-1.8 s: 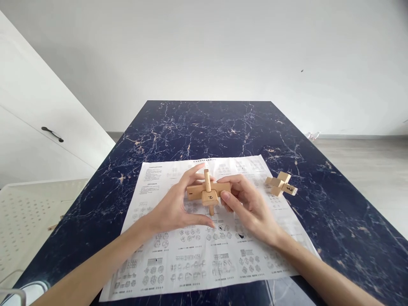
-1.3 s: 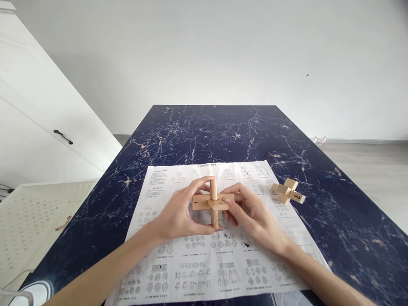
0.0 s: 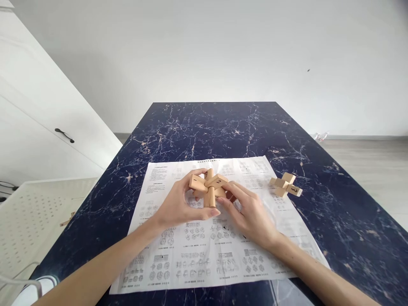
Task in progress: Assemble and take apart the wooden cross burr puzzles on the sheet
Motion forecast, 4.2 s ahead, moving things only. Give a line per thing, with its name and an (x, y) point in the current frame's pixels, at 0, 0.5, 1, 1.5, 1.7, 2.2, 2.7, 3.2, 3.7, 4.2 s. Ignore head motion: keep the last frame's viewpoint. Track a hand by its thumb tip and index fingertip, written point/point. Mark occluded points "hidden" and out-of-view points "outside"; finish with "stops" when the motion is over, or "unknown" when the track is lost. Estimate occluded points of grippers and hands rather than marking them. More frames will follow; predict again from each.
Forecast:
flat wooden slat marked 2: (214, 184) (213, 183) (211, 183) (211, 188) (210, 196) (209, 197) (210, 195) (215, 186) (218, 191) (215, 183)
left hand: (219, 215)/(213, 174) (218, 210)/(210, 172) (220, 214)/(214, 177) (219, 211)/(215, 175) (223, 221)/(219, 174) (225, 228)/(221, 173) (224, 226)/(220, 173) (217, 205)/(220, 173) (216, 209)/(225, 183) (207, 196)/(218, 177)
right hand: (219, 197)/(215, 193) (219, 195)/(215, 188) (222, 194)/(220, 198) (221, 195)/(218, 197) (224, 185)/(232, 207) (221, 188)/(234, 208) (224, 187)/(234, 210) (218, 197)/(225, 210) (214, 203)/(225, 215) (215, 202)/(227, 212)

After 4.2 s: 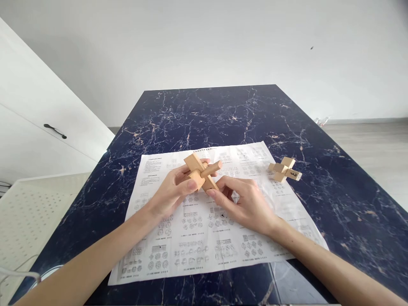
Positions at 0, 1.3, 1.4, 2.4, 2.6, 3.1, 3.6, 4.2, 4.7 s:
flat wooden slat marked 1: (201, 173) (214, 173) (213, 175) (206, 171) (206, 170) (206, 172) (209, 169) (217, 177) (215, 186)
flat wooden slat marked 2: (208, 171) (215, 178) (210, 181) (198, 170) (198, 170) (198, 171) (202, 171) (209, 175) (215, 180)
flat wooden slat with T-shaped slot: (199, 178) (213, 175) (210, 179) (212, 181) (213, 180) (213, 181) (215, 179) (210, 172) (205, 177)
left hand: (199, 184)/(212, 164) (199, 172)/(208, 164) (206, 179)/(214, 169) (202, 171)/(208, 182) (204, 172)/(210, 179) (206, 173)/(205, 182) (213, 178)/(211, 179) (221, 186)/(213, 164) unknown
right hand: (208, 191)/(222, 200) (225, 168)/(225, 182) (223, 170)/(224, 183) (216, 184)/(221, 192) (218, 184)/(221, 191) (219, 184)/(221, 191) (205, 192)/(222, 155) (212, 191)/(213, 159) (205, 203)/(218, 159)

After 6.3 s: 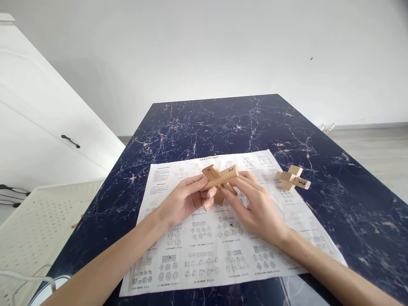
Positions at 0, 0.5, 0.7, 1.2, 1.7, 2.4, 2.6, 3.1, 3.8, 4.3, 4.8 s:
flat wooden slat marked 2: (221, 178) (211, 173) (208, 171) (209, 173) (206, 187) (202, 182) (200, 181) (196, 182) (192, 180) (201, 170) (210, 185)
flat wooden slat with T-shaped slot: (219, 179) (220, 182) (221, 182) (225, 181) (223, 192) (220, 190) (220, 190) (218, 190) (217, 188) (241, 164) (238, 199)
left hand: (211, 179)/(211, 195) (201, 177)/(214, 172) (199, 176)/(210, 171) (202, 179)/(210, 176) (197, 183)/(209, 196) (199, 180)/(203, 193) (198, 179)/(203, 192) (192, 183)/(201, 188) (187, 172)/(192, 179) (201, 173)/(205, 166) (209, 185)/(204, 193)
right hand: (225, 190)/(225, 199) (226, 189)/(229, 199) (226, 188)/(228, 197) (229, 185)/(227, 192) (225, 194)/(224, 201) (225, 194)/(225, 201) (224, 194)/(225, 202) (223, 194)/(221, 199) (226, 190)/(224, 196) (248, 161)/(242, 171) (235, 177)/(248, 189)

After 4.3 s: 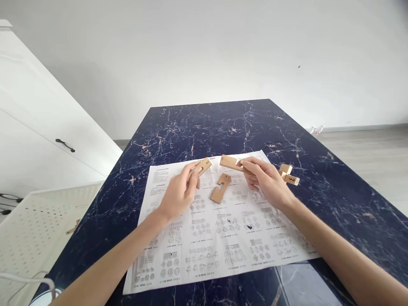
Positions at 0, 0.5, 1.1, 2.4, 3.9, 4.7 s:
flat wooden slat marked 1: (221, 188) (221, 188) (224, 184) (201, 176) hidden (155, 168)
flat wooden slat marked 2: (199, 170) (208, 184) (210, 182) (194, 180) hidden (153, 176)
flat wooden slat with T-shaped slot: (237, 164) (235, 197) (229, 195) (205, 176) hidden (161, 161)
chunky wooden cross burr puzzle: (286, 176) (286, 176) (286, 176) (286, 176) hidden (294, 157)
left hand: (199, 173)/(203, 167) (207, 184)/(203, 192) (211, 187)/(209, 182) (208, 184)/(206, 169) (170, 164)/(166, 158) (193, 174)/(192, 162)
right hand: (243, 161)/(238, 171) (231, 177)/(243, 187) (230, 175)/(237, 182) (231, 176)/(228, 176) (282, 150)/(279, 148) (282, 150)/(283, 149)

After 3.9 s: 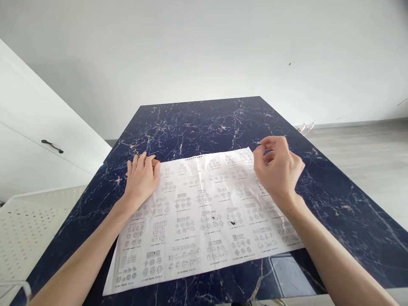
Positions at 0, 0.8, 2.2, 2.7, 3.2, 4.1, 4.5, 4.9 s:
chunky wooden cross burr puzzle: hidden (272, 155) (221, 215) (209, 188) (197, 180) (197, 182) stops
left hand: (157, 164)/(154, 159) (179, 174)/(179, 162) (224, 226)/(213, 216) (204, 190)/(201, 195) (196, 182)/(195, 172) (210, 196)/(202, 170) (209, 196)/(200, 168) (208, 198)/(198, 169)
right hand: (264, 148)/(261, 146) (264, 148)/(264, 147) (220, 183)/(218, 185) (214, 173)/(213, 178) (205, 180)/(205, 181) (205, 182)/(205, 184) (207, 180)/(206, 183) (203, 184)/(201, 187)

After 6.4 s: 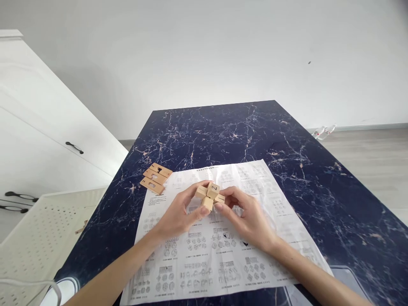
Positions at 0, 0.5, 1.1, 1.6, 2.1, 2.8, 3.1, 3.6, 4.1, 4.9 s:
chunky wooden cross burr puzzle: (210, 196) (206, 207) (242, 257) (243, 250) (242, 251) (242, 258) (239, 265) (224, 274) (203, 232) (199, 199)
left hand: (212, 209)/(214, 184) (214, 226)/(210, 192) (248, 275)/(232, 233) (255, 270)/(236, 228) (256, 272)/(236, 228) (260, 284)/(237, 242) (257, 294)/(234, 248) outside/(225, 249) (197, 263)/(217, 214) (207, 216)/(203, 186)
right hand: (215, 204)/(217, 202) (217, 220)/(212, 215) (257, 264)/(243, 253) (252, 256)/(254, 268) (253, 257)/(252, 266) (259, 262)/(255, 276) (256, 271)/(251, 283) (235, 284)/outside (208, 255)/(204, 265) (211, 210)/(209, 200)

